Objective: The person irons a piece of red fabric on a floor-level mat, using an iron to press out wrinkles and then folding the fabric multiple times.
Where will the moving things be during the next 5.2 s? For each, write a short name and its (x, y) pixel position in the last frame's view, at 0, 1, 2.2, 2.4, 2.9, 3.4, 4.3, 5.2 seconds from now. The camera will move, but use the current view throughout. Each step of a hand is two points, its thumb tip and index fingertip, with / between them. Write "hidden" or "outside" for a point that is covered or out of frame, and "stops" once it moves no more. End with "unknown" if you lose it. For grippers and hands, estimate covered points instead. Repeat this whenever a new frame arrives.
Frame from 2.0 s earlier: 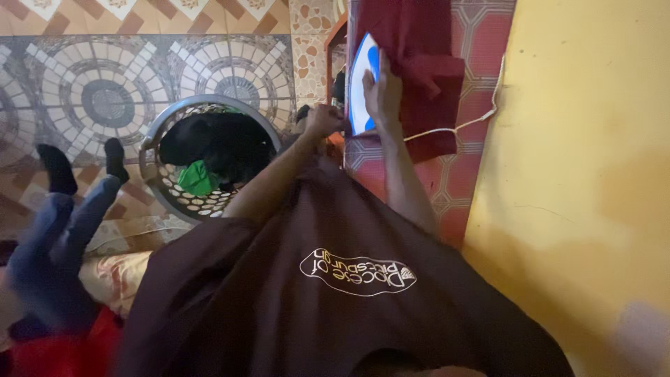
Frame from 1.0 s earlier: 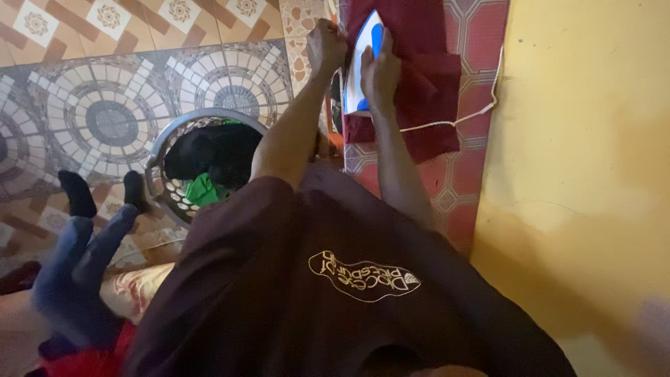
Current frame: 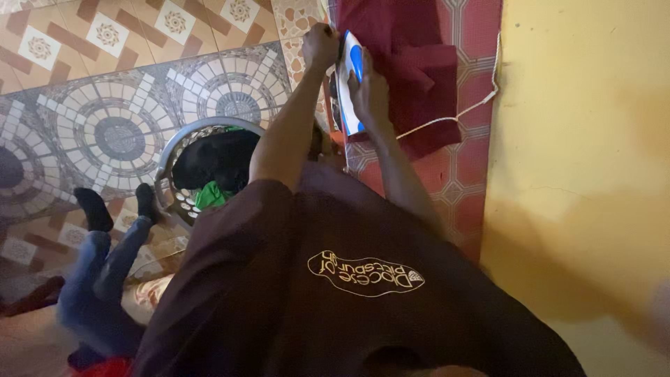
blue and white iron: (354, 86) (363, 109) (445, 100) (480, 104) (488, 98) (460, 108) (415, 67) (421, 53)
dark red trousers: (402, 67) (402, 79) (387, 74) (389, 71) (387, 67) (385, 74) (368, 74) (370, 71)
left hand: (341, 21)/(332, 21) (346, 88)/(333, 86) (404, 84)/(405, 65) (429, 91)/(443, 79) (435, 78)/(447, 69) (373, 114)/(383, 103) (391, 119)/(392, 78) (395, 120)/(391, 70)
right hand: (351, 71)/(366, 46) (360, 97)/(376, 75) (450, 92)/(475, 78) (494, 91)/(511, 74) (501, 92)/(516, 74) (461, 100)/(470, 75) (413, 59)/(424, 34) (418, 49)/(433, 23)

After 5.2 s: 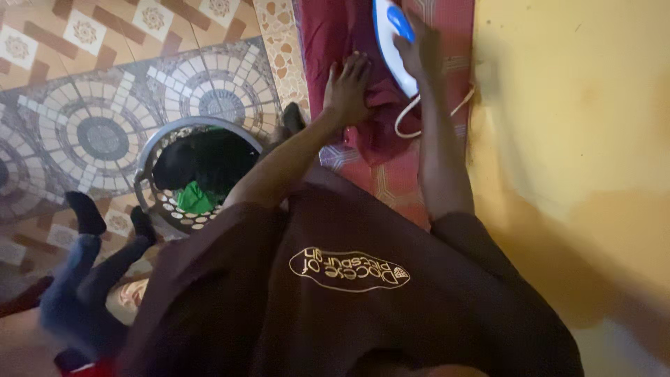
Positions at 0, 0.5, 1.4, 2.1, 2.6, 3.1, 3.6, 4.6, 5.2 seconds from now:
blue and white iron: (398, 42) (421, 46) (475, 55) (456, 71) stops
dark red trousers: (348, 63) (357, 59) (365, 63) (352, 67) (342, 73) (345, 76) (337, 73) (338, 63) (338, 54)
left hand: (376, 111)/(369, 61) (380, 108)/(367, 61) (376, 110)/(374, 61) (326, 127)/(306, 115) (299, 106)/(301, 98) (303, 115)/(309, 113) (310, 130)/(283, 96) (309, 125)/(293, 109) (307, 121)/(299, 107)
right hand: (395, 38)/(408, 11) (415, 39)/(423, 15) (469, 60)/(491, 38) (342, 129)/(372, 111) (384, 102)/(391, 91) (300, 153)/(300, 133) (345, 149)/(355, 104) (393, 11)/(385, 19) outside

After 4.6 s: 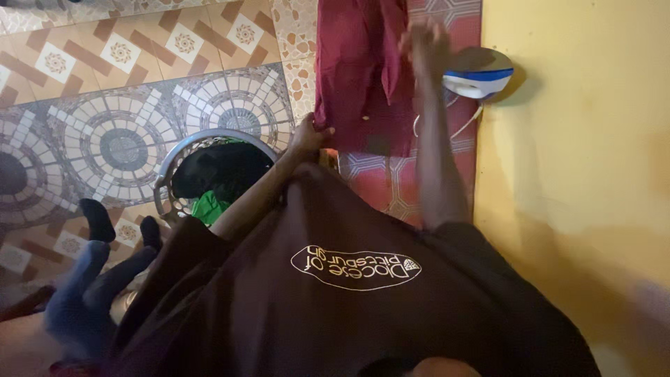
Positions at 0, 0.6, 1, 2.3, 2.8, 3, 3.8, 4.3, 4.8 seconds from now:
dark red trousers: (362, 73) (362, 69) (364, 55) (445, 84) (378, 104) (375, 111) (355, 95) (358, 84) (370, 85)
left hand: (333, 132)/(319, 119) (331, 128)/(325, 117) (343, 114)/(340, 109) outside (353, 11)/outside (350, 22)/(316, 9) (350, 9)/(347, 18) (337, 6)/(314, 3) outside
right hand: (413, 22)/(405, 33) outside (364, 109)/(379, 81) (533, 129)/(542, 113) (419, 199)/(439, 175) (405, 183)/(413, 183) (380, 55)/(382, 52) (384, 48)/(386, 36) (410, 57)/(411, 53)

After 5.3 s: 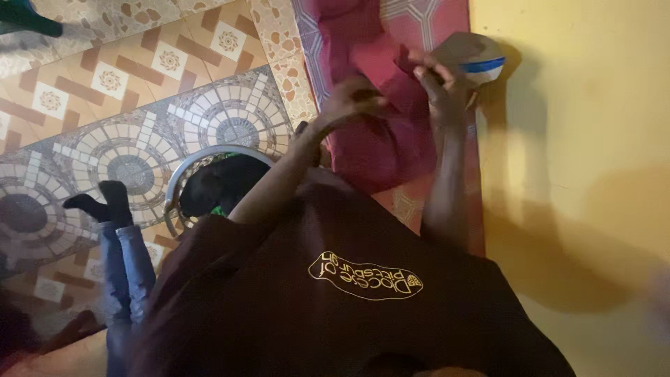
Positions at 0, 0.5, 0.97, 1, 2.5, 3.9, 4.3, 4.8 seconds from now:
dark red trousers: (377, 96) (363, 106) (365, 108) (363, 107) (354, 107) (362, 117) (364, 101) (358, 95)
left hand: (381, 99)/(378, 100) (362, 126)/(361, 114) (372, 169)/(377, 158) (371, 159)/(373, 148) (356, 149)/(350, 143) (332, 92)/(318, 73) (343, 28)/outside (329, 33)/(321, 38)
right hand: (420, 72)/(419, 61) (368, 89)/(376, 68) (379, 97)/(382, 98) (381, 81)/(383, 81) (365, 116)/(385, 100) (372, 75)/(394, 67) (382, 9)/(389, 5) (368, 26)/(389, 19)

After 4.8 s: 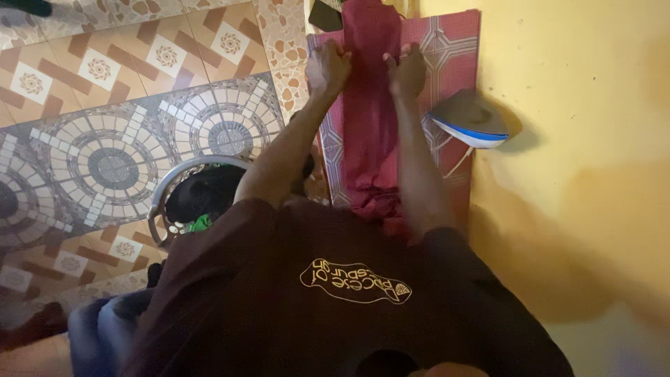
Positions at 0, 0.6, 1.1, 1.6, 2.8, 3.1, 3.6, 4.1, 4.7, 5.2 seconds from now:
dark red trousers: (371, 115) (365, 116) (365, 114) (366, 125) (360, 151) (360, 147) (362, 153) (366, 162) (361, 158) (360, 159)
left hand: (349, 53)/(340, 57) (339, 60)/(334, 61) (346, 98)/(343, 100) (351, 90)/(339, 92) (360, 197)/(352, 188) (358, 206)/(350, 171) (347, 176)/(336, 174) (342, 171)/(324, 169) (357, 204)/(351, 184) (358, 227)/(367, 220)
right hand: (386, 51)/(408, 46) (381, 63)/(404, 56) (375, 109)/(403, 111) (369, 88)/(395, 74) (379, 185)/(406, 166) (385, 183)/(406, 155) (396, 181)/(405, 151) (402, 153)/(411, 151) (381, 177)/(384, 159) (395, 161)/(410, 156)

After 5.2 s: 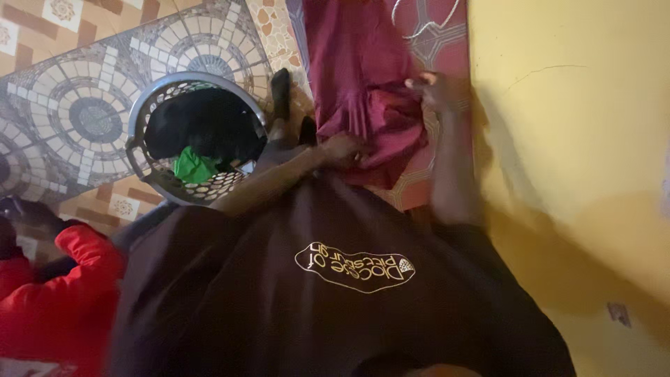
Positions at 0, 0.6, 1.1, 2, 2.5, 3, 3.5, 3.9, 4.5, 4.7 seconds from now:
dark red trousers: (364, 86) (380, 85) (380, 84) (382, 35) (365, 57) (376, 49) (372, 59) (368, 60) (374, 84) (372, 80)
left hand: (364, 163)/(374, 155) (357, 96)/(341, 99) (362, 121)/(344, 119) outside outside (354, 49)/(344, 54) (349, 73)/(324, 59) (352, 95)/(347, 96) (346, 62)/(338, 78) (344, 24)/(330, 31)
right hand: (404, 86)/(420, 80) (415, 61)/(424, 71) (410, 86)/(421, 86) (346, 95)/(363, 68) outside (362, 60)/(378, 32) (351, 96)/(360, 78) (382, 43)/(405, 28) (356, 44)/(375, 15) (349, 62)/(362, 36)

